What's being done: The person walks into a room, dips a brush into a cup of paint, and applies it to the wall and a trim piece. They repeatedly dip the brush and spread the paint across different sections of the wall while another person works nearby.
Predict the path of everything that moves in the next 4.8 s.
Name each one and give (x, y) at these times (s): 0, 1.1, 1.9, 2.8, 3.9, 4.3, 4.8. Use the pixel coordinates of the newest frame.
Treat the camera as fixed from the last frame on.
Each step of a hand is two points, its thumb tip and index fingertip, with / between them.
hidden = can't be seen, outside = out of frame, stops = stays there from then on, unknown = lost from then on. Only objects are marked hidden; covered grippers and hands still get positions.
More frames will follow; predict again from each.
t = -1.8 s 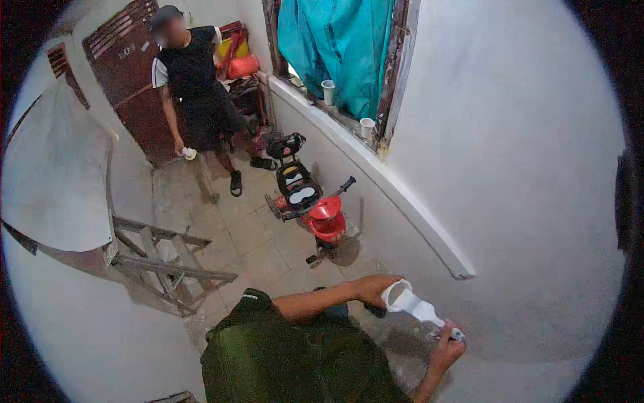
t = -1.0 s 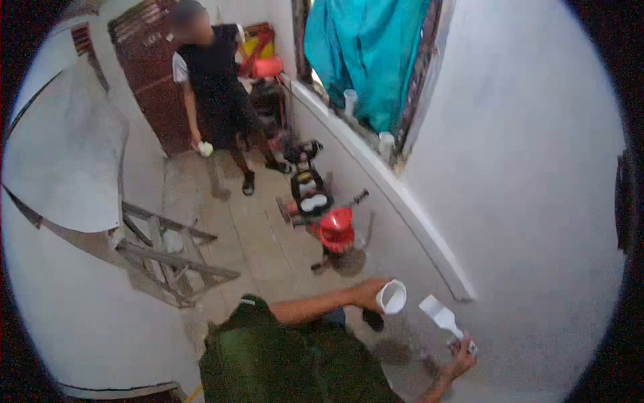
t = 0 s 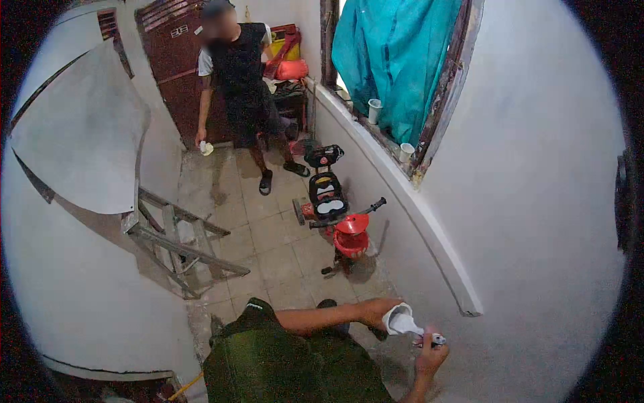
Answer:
white plastic paint cup: (397, 318) (403, 328) (369, 299) (308, 259) (305, 261) (308, 266) (304, 263)
white paintbrush: (416, 329) (416, 334) (379, 304) (318, 259) (316, 263) stops
left hand: (390, 330)/(406, 307) (393, 339)/(412, 317) (363, 313)/(377, 286) (308, 271)/(313, 246) (305, 274)/(312, 250) stops
right hand: (430, 328)/(426, 330) (420, 331)/(420, 332) (432, 318)/(432, 320) (360, 275)/(372, 267) (355, 275)/(362, 274) (369, 282)/(363, 283) (343, 282)/(362, 271)

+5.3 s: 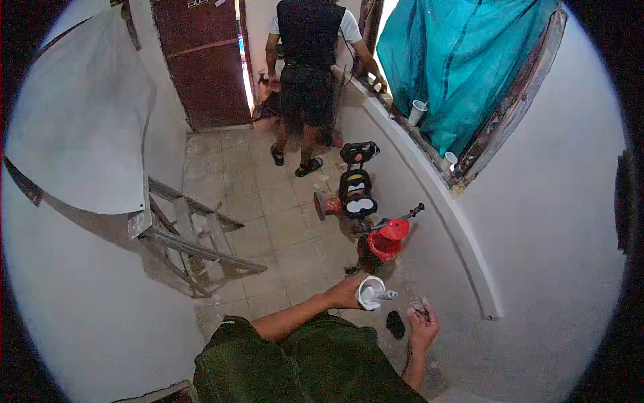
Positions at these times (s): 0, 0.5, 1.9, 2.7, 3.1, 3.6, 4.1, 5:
white plastic paint cup: (370, 292) (370, 292) (381, 291) (408, 312) (442, 312) (466, 296) (455, 267) (451, 258)
white paintbrush: (380, 295) (380, 295) (404, 304) (442, 324) (479, 334) (553, 269) (606, 215) (596, 223)
left hand: (370, 306)/(376, 280) (371, 306)/(377, 279) (382, 305)/(393, 279) (404, 323)/(418, 300) (437, 323)/(453, 302) (465, 309)/(471, 285) (456, 281)/(460, 259) (450, 271)/(456, 251)
right hand: (409, 310)/(423, 297) (408, 310)/(417, 303) (415, 308)/(414, 305) (444, 333)/(451, 323) (483, 340)/(489, 333) (553, 278)/(556, 271) (601, 223)/(605, 214) (594, 236)/(597, 227)

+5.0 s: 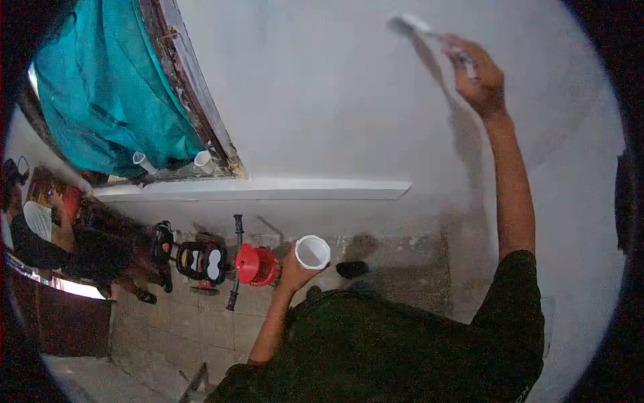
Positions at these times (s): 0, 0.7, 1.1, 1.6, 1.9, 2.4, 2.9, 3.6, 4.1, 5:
white paintbrush: (436, 37) (371, 161) (452, 36) (374, 166) (414, 121) (410, 123) (399, 132) (408, 136) (407, 140) (387, 181)
left hand: (326, 263)/(307, 238) (323, 264)/(304, 242) (320, 264)/(301, 242) (320, 264)/(302, 242) (320, 265)/(301, 242) (319, 265)/(302, 241) (310, 269)/(291, 245) (314, 272)/(296, 245) stops
right hand: (447, 56)/(444, 42) (372, 160)/(370, 153) (463, 55)/(464, 39) (384, 170)/(382, 158) (421, 120)/(419, 111) (419, 142)/(418, 129) (410, 134)/(407, 125) (420, 148)/(416, 138) (416, 147)/(414, 135) (398, 182)/(395, 175)

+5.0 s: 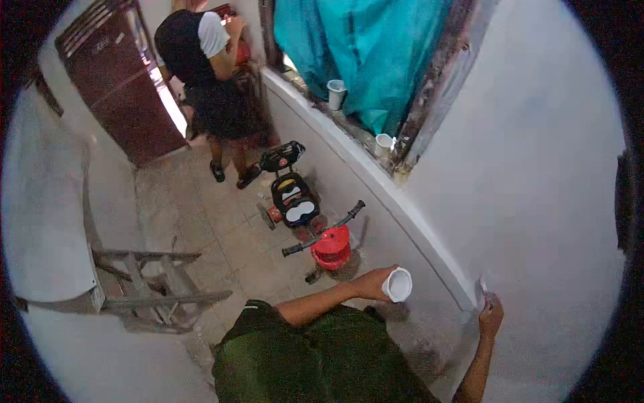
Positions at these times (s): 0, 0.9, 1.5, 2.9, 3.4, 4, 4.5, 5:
white plastic paint cup: (397, 285) (390, 287) (389, 286) (385, 279) stops
white paintbrush: (485, 291) (502, 284) (583, 269) (521, 211) (509, 216) (497, 220) (492, 217) (547, 187)
left hand: (393, 300)/(403, 270) (389, 304)/(396, 275) (388, 303)/(395, 274) (387, 296)/(390, 267) stops
right hand: (490, 299)/(493, 293) (496, 298)/(503, 291) (575, 282)/(584, 274) (516, 233)/(522, 220) (512, 227)/(515, 217) (494, 240)/(498, 226) (497, 224)/(501, 214) (542, 209)/(548, 195)

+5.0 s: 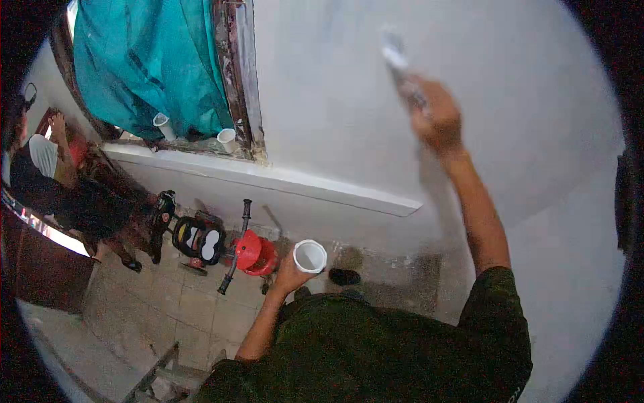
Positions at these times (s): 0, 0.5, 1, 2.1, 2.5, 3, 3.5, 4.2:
white paintbrush: (402, 72) (352, 141) (424, 10) (417, 9) (331, 161) (389, 40) (358, 129) (421, 62)
right hand: (411, 95)/(409, 78) (361, 145)/(357, 134) (425, 21)/(422, 3) (423, 27)/(424, 11) (340, 167)/(334, 156) (403, 49)/(404, 33) (371, 151)/(365, 132) (426, 76)/(429, 60)

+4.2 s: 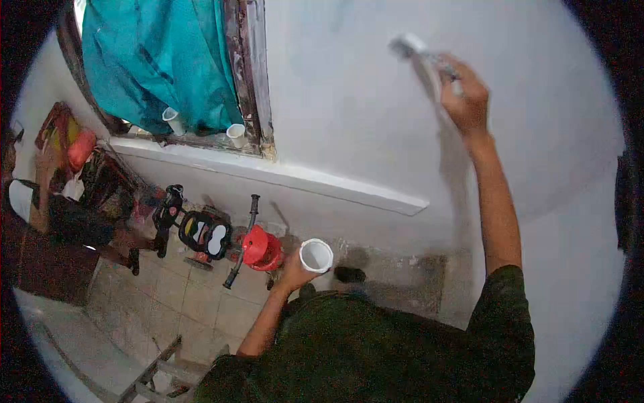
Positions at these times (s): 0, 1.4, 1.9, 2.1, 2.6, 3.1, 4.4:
white plastic paint cup: (316, 256) (322, 257) (326, 254) (326, 253) (324, 255) (331, 253) (333, 258)
white paintbrush: (430, 58) (470, 55) (392, 152) (386, 174) (479, 101) (389, 170) (396, 180)
left hand: (327, 268)/(314, 241) (331, 269)/(320, 243) (336, 267)/(326, 240) (337, 266)/(326, 240) (334, 268)/(323, 241) (339, 265)/(330, 239) (341, 270)/(333, 244)
right hand: (434, 73)/(437, 57) (474, 70)/(481, 56) (397, 167)/(399, 152) (391, 181)/(392, 170) (478, 116)/(482, 105) (393, 182)/(394, 170) (401, 189)/(404, 180)

